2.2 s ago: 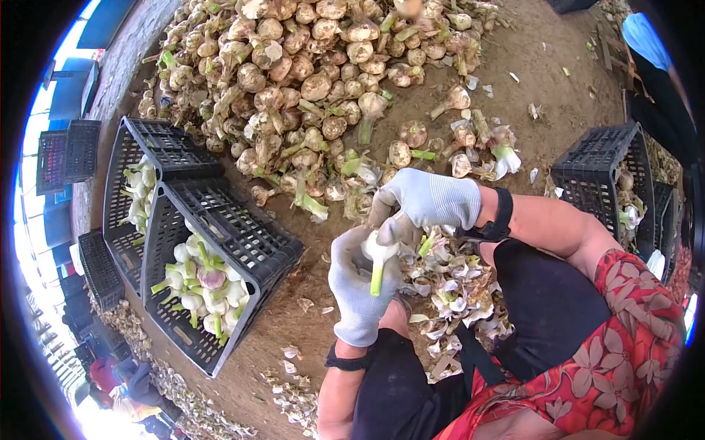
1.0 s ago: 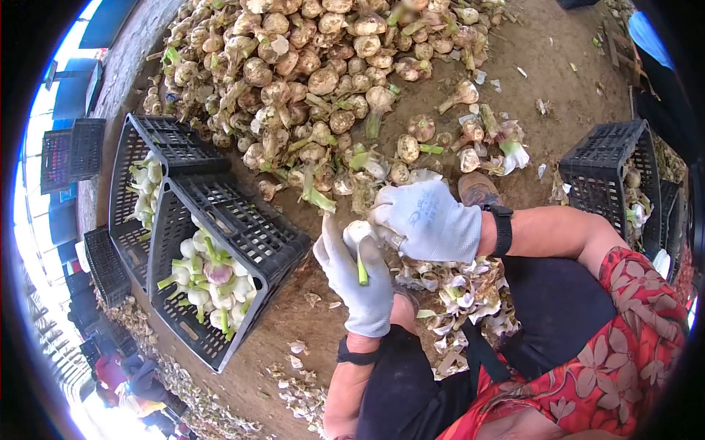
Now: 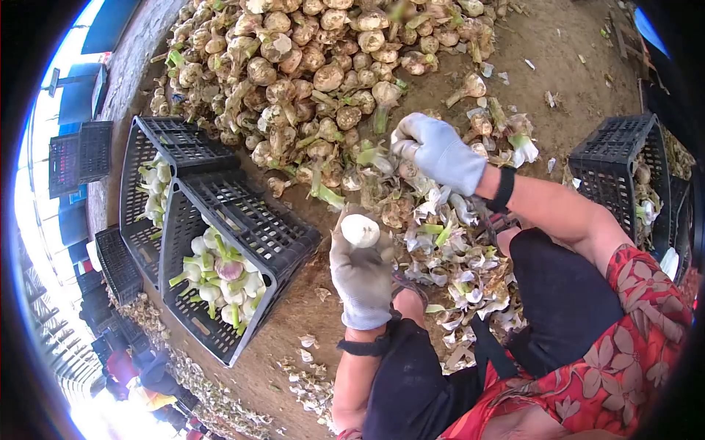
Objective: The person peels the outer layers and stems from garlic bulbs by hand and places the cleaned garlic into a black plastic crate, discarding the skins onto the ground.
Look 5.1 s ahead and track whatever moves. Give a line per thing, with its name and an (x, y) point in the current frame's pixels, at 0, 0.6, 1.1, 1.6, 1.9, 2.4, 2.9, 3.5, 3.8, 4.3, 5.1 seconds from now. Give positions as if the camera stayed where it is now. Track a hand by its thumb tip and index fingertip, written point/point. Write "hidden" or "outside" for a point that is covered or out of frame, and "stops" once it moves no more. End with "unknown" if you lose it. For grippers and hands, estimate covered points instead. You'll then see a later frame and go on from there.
small white garlic bulb with green stem: (359, 230) (366, 254) (401, 242) (399, 248) (397, 253) (392, 253) (389, 248) (393, 265) (391, 279) (372, 278) (344, 275)
medium garlic bulb with stem: (395, 209) (395, 209) (404, 213) (396, 212) (385, 220) (379, 221) (362, 208) (388, 226) (399, 244) (372, 212) (314, 247)
left hand: (334, 233)/(354, 212) (364, 240)/(367, 225) (404, 220)/(388, 200) (410, 219)/(380, 193) (397, 227)/(368, 198) (383, 230)/(363, 201) (349, 222)/(356, 203) (364, 232)/(392, 219) (378, 251)/(398, 232) (398, 238)/(350, 207) (305, 247)/(330, 227)
right hand: (392, 147)/(398, 137) (413, 148)/(415, 145) (417, 206)/(418, 189) (389, 203)/(392, 202) (390, 199)/(390, 204) (387, 203)/(383, 206) (390, 213)/(380, 207) (394, 167)/(389, 164) (412, 211)/(373, 188) (382, 222)/(371, 194) (402, 253)/(382, 223)

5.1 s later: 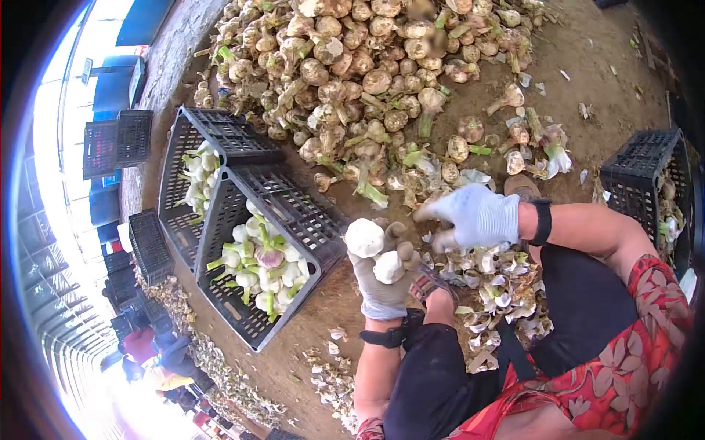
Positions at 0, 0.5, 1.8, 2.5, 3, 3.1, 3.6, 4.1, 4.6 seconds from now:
medium garlic bulb with stem: (363, 238) (165, 200) hidden hidden hidden hidden hidden hidden hidden
large purplish garlic bulb: (469, 129) (469, 129) (469, 129) (476, 111) (425, 216) (422, 217) (417, 219) (415, 222) (400, 214)
left hand: (353, 239)/(379, 221) (177, 214)/(190, 193) (423, 210)/(429, 207) (440, 227)/(423, 197) (442, 224)/(404, 192) (438, 225)/(402, 195) (440, 225)/(398, 198) (393, 224)/(408, 198) (369, 219)/(400, 205)
right hand: (442, 250)/(425, 221) (431, 209)/(415, 194) (449, 188)/(420, 160) (474, 119)/(474, 112) (418, 197)/(421, 199) (421, 202)/(422, 204) (419, 205)/(415, 204) (435, 207)/(427, 193) (428, 214)/(417, 199)

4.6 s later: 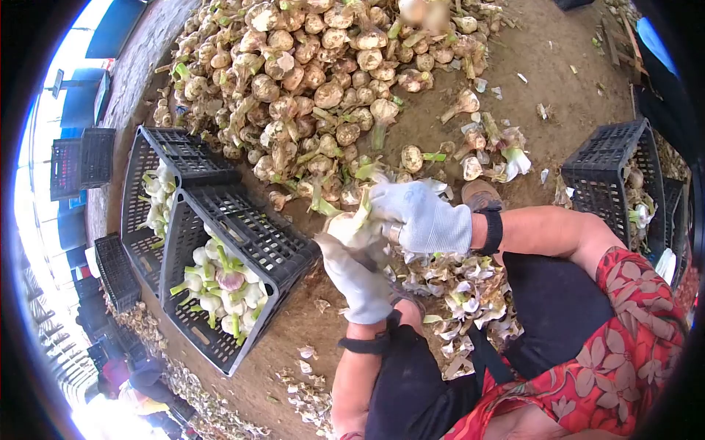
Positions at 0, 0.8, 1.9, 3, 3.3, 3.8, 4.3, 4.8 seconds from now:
large purplish garlic bulb: (352, 230) (362, 245) (389, 234) (404, 231) (394, 238) (390, 230) (352, 234) (357, 243)
left hand: (320, 237)/(353, 220) (341, 250)/(355, 224) (388, 243)/(370, 219) (386, 246)/(388, 232) (360, 244)/(360, 238) (394, 253)/(374, 211) (333, 232)/(358, 214) (338, 236)/(355, 226)
right hand: (380, 228)/(369, 214) (402, 231)/(385, 209) (409, 263)/(369, 220) (415, 252)/(389, 220) (407, 261)/(377, 224) (401, 246)/(380, 227) (384, 246)/(371, 227) (381, 251)/(365, 225)

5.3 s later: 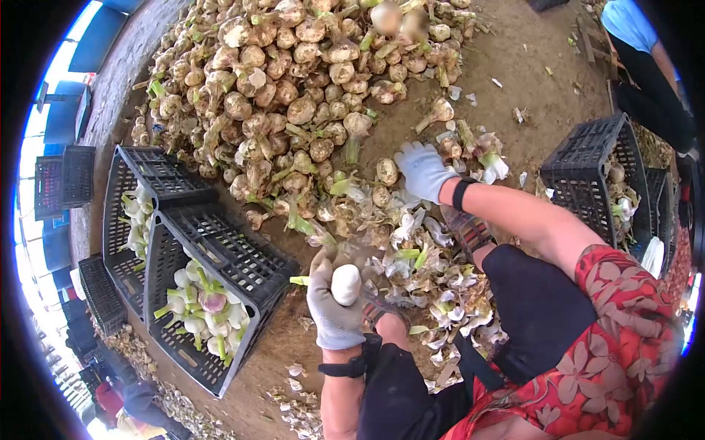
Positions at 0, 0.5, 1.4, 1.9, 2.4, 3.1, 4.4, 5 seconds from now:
large purplish garlic bulb: (346, 284) (373, 281) (356, 293) (360, 284) (360, 297) (365, 297) (335, 314) hidden
garlic bulb with thick green stem: (387, 172) (351, 250) (336, 262) (332, 252) (347, 260) (350, 261) (312, 278) hidden
small garlic bulb with slim green stem: (381, 196) (381, 196) (381, 196) (381, 196) (381, 196) (381, 196) (381, 196) (393, 224)
left hand: (322, 264)/(326, 246) (366, 254)/(337, 229) (299, 264)/(350, 240) (324, 260)/(335, 235) (336, 270)/(352, 247) (349, 268)/(349, 245) (292, 273)/(309, 245) (338, 227)/(340, 207)
right hand: (410, 174)/(404, 164) (366, 230)/(347, 215) (354, 227)/(343, 219) (367, 242)/(356, 241) (371, 200)/(353, 179) (380, 249)/(364, 241) (364, 283)/(353, 279) (439, 291)/(414, 279)

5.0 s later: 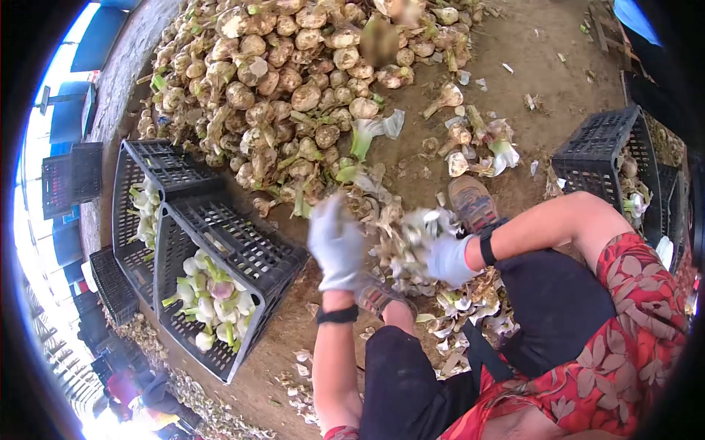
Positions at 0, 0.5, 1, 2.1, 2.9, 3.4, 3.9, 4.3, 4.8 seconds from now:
small garlic bulb with slim green stem: (397, 217) (406, 231) (354, 230) (354, 234) (339, 228) (363, 252) (345, 232) (341, 241) (323, 267)
left hand: (343, 215)/(345, 195) (411, 237)/(404, 216) (365, 243)/(320, 214) (349, 250)/(339, 226) (319, 242)/(329, 218) (343, 262)/(356, 228) (340, 252)/(329, 220) (310, 251)/(320, 224) (296, 262)/(305, 249)
right hand: (446, 280)/(420, 268) (414, 239)/(408, 236) (354, 227)/(359, 212) (358, 225)/(351, 223) (364, 226)/(360, 220) (369, 181)/(364, 172) (363, 245)/(363, 231) (372, 201)/(381, 195) (387, 202)/(377, 189)

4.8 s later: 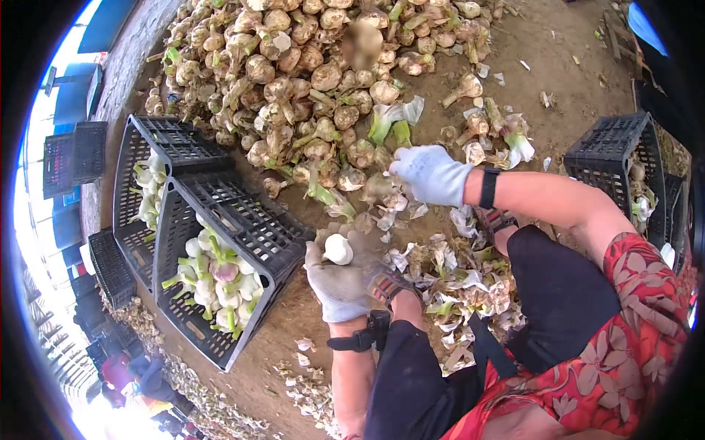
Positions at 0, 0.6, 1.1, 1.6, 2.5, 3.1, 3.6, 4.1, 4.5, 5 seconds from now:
small garlic bulb with slim green stem: (338, 249) (385, 263) (388, 264) (386, 263) (380, 261) (380, 261) (363, 257) (388, 243) (385, 251) (384, 266)
small garlic bulb with pointed dry stem: hidden (381, 220) (379, 225) (383, 227) (373, 226) (371, 228) (381, 195) (370, 209) (376, 214) (381, 226)
left hand: (310, 242)/(321, 229) (377, 231)/(375, 223) (389, 243)/(362, 214) (391, 234)/(360, 211) (350, 235)/(356, 208) (366, 230)/(381, 218) (370, 226)/(323, 209) (357, 210)/(368, 197) (367, 219)/(379, 205) (370, 242)/(370, 210)
right hand: (406, 186)/(396, 172) (401, 228)/(364, 207) (376, 209)/(380, 211) (385, 209)/(382, 213) (383, 207)/(377, 211) (395, 210)/(388, 197) (391, 182)/(387, 178) (387, 206)/(387, 191) (389, 195)/(383, 182) (424, 178)/(406, 170)

